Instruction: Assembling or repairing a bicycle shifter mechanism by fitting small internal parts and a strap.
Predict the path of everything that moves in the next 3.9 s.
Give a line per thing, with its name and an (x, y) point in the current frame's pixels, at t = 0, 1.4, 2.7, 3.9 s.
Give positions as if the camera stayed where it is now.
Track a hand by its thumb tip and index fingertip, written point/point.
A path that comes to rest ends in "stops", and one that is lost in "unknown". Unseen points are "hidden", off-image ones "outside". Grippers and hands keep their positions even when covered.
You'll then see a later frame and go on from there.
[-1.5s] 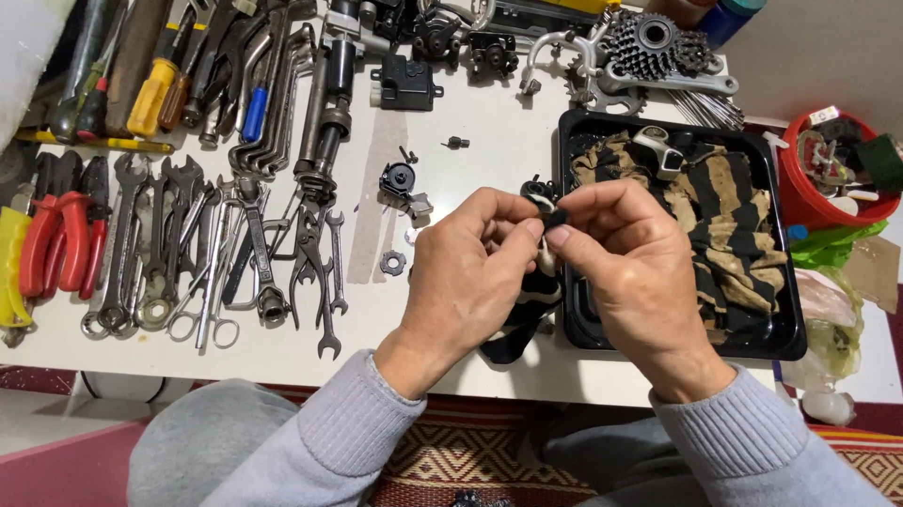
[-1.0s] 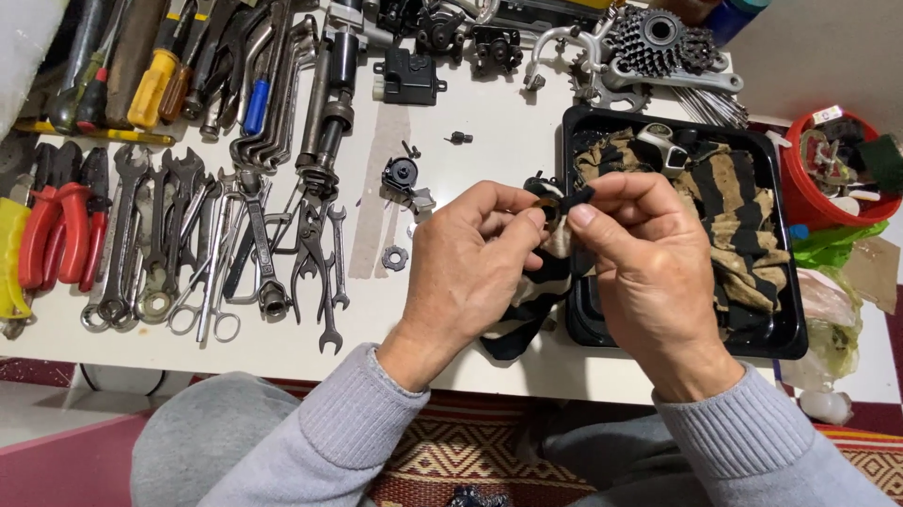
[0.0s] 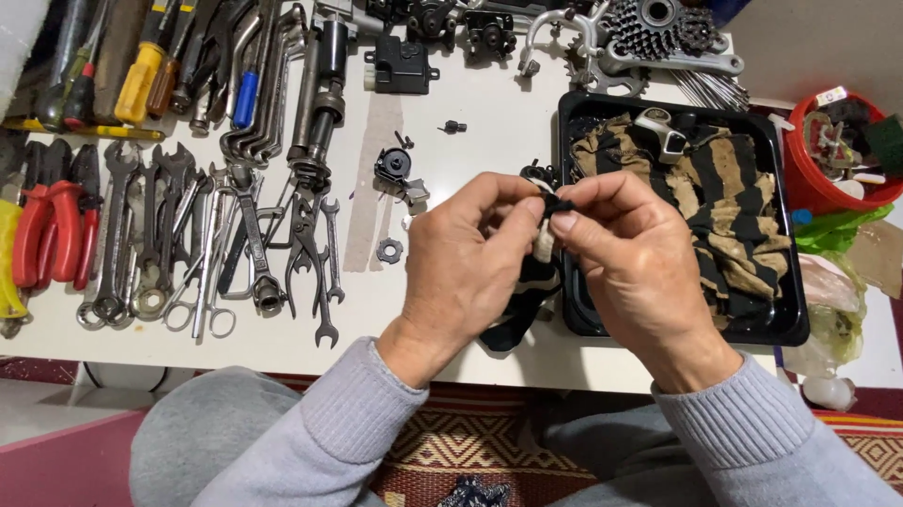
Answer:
left hand: (536, 202)/(544, 204) (548, 217)/(557, 215) (538, 195)/(541, 193) (533, 213)/(538, 216)
right hand: (557, 220)/(570, 197) (560, 225)/(582, 195) (569, 217)/(588, 190) (553, 217)/(567, 189)

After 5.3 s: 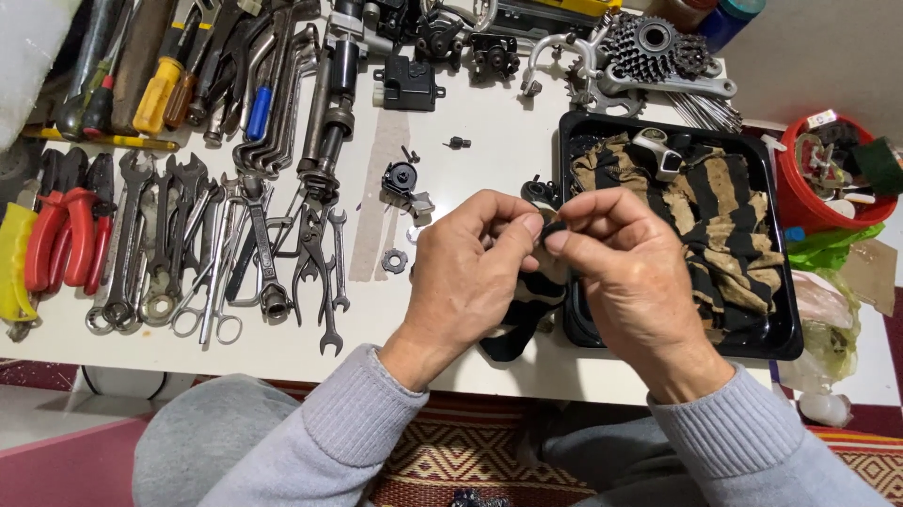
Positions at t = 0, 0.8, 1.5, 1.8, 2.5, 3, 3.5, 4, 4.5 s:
black and tan striped rag: (533, 296) (534, 296) (533, 297) (540, 274) (521, 291) (521, 287) (538, 285) (537, 279) (541, 273)
right hand: (554, 237)/(568, 210) (560, 226)/(582, 206) (555, 233)/(559, 223) (587, 207)/(595, 193) (555, 253)/(559, 245) (549, 240)/(551, 219) (566, 221)/(582, 203) (560, 227)/(570, 210) (566, 223)/(581, 199)

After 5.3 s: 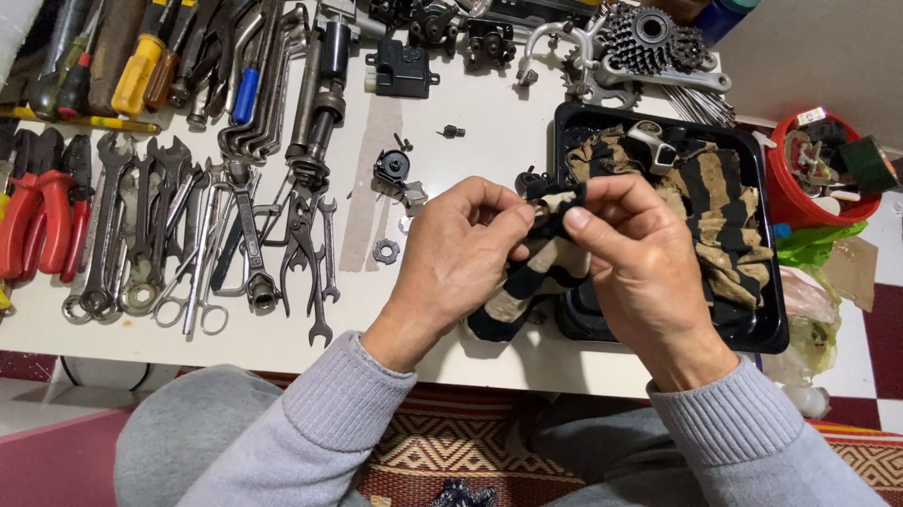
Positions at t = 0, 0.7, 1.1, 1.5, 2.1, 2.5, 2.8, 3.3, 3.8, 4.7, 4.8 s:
black and tan striped rag: (540, 265) (533, 280) (547, 251) (549, 266) (543, 265) (544, 272) (545, 265) (500, 282) (494, 295) (500, 286) (499, 284)
thin brass washer: (539, 213) (547, 216) (538, 208) (538, 208) (539, 208) (546, 216) (541, 213) (484, 189) (479, 217) (413, 233) (413, 231)
left hand: (530, 213)/(529, 219) (540, 219)/(545, 224) (529, 210)/(530, 216) (540, 226)/(543, 232) (533, 208)/(535, 204) (542, 217)/(546, 224) (532, 211)/(534, 218) (478, 186)/(474, 194) (471, 208)/(473, 218) (395, 228)/(411, 236) (395, 225)/(406, 231)
right hand: (571, 215)/(584, 193) (556, 229)/(579, 208) (595, 199)/(618, 169) (556, 219)/(578, 189) (568, 216)/(579, 192) (559, 228)/(580, 203) (574, 214)/(597, 191) (537, 227)/(533, 215) (497, 232)/(490, 198) (514, 228)/(507, 232) (513, 229)/(506, 233)

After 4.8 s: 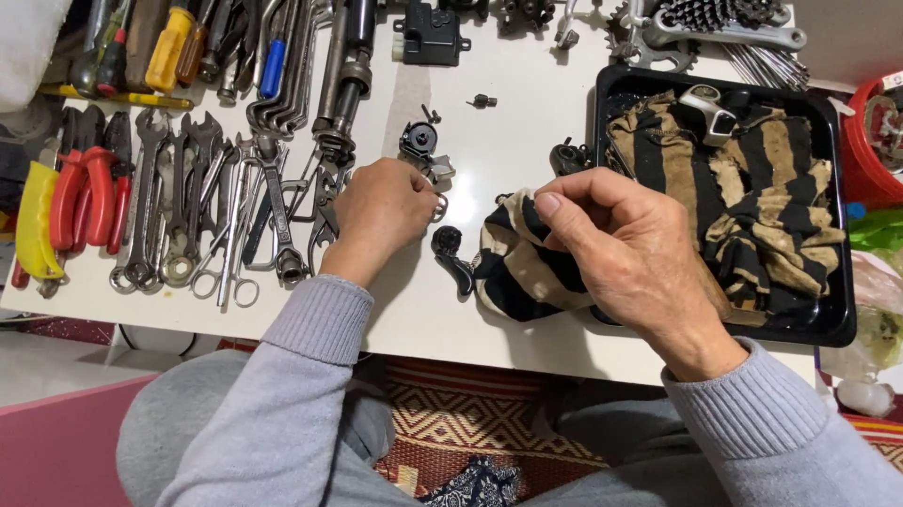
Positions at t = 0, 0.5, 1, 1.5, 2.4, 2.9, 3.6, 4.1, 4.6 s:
black and tan striped rag: (526, 259) (532, 259) (530, 256) (537, 251) (574, 261) (580, 231) (567, 247) stops
notched dark metal ring: (412, 227) (412, 227) (412, 227) (418, 222) hidden hidden hidden hidden (564, 211)
left hand: (421, 198)/(433, 204) (404, 200)/(416, 191) (403, 240)/(409, 212) (411, 240)/(412, 217) (546, 220)/(562, 211) (552, 232)/(555, 231) (559, 234)/(572, 194) (562, 218)/(575, 186) (552, 215)/(575, 189)
right hand: (543, 199)/(536, 205) (552, 205)/(544, 211) (557, 205)/(551, 210) (571, 234)/(607, 196) (578, 232)/(574, 198) (601, 222)/(587, 205) (588, 218)/(583, 210) (583, 228)/(578, 201) (605, 227)/(603, 212)

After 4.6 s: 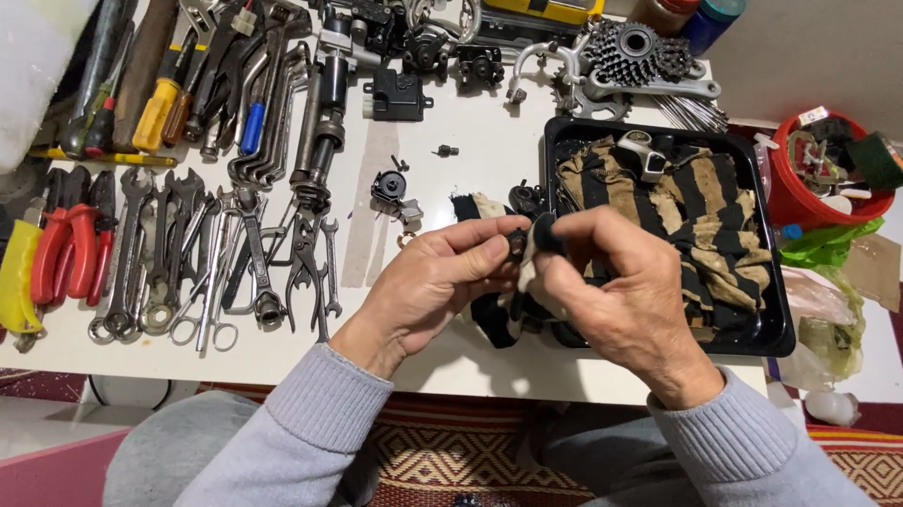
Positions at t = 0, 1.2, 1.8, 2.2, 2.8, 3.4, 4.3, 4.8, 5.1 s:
left hand: (504, 248)/(525, 225) (501, 245)/(513, 204) (503, 246)/(516, 211) (505, 253)/(516, 218) (509, 254)/(523, 223) (517, 255)/(510, 208) (513, 255)/(526, 220) (523, 263)/(531, 226) (524, 261)/(533, 227)
right hand: (547, 256)/(545, 244) (535, 254)/(535, 252) (521, 253)/(521, 240) (518, 258)/(521, 252) (539, 237)/(538, 238) (543, 241)/(545, 239) (544, 247)/(538, 239) stops

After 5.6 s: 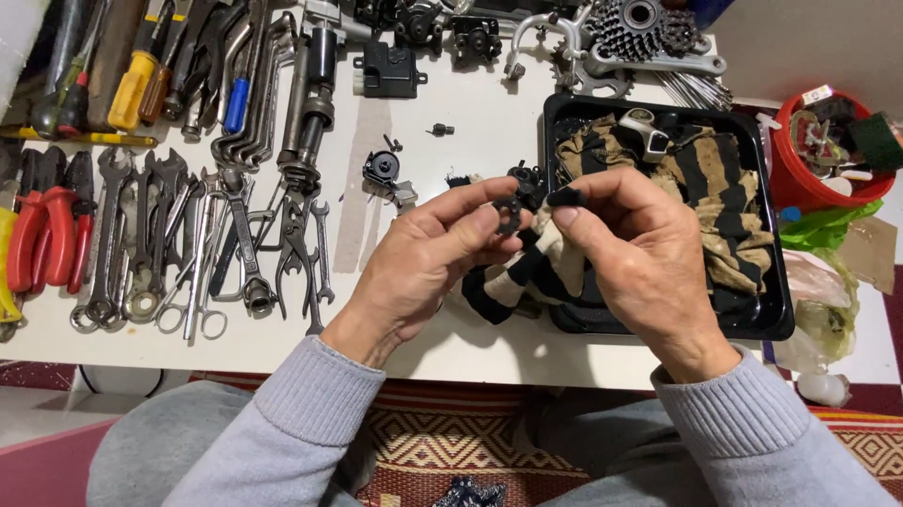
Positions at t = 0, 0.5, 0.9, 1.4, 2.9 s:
black and tan striped rag: (533, 265) (511, 275) (499, 280) (491, 277) (486, 266)
notched dark metal ring: (505, 215) (508, 218) (503, 220) (497, 213) (439, 171)
left hand: (493, 216)/(515, 186) (499, 221)/(523, 205) (494, 221)/(516, 210) (487, 215)/(507, 207) (426, 179)/(428, 165)
right hand: (559, 211)/(564, 205) (526, 225)/(523, 214) (508, 241)/(505, 223) (504, 241)/(495, 230) (554, 215)/(533, 187)

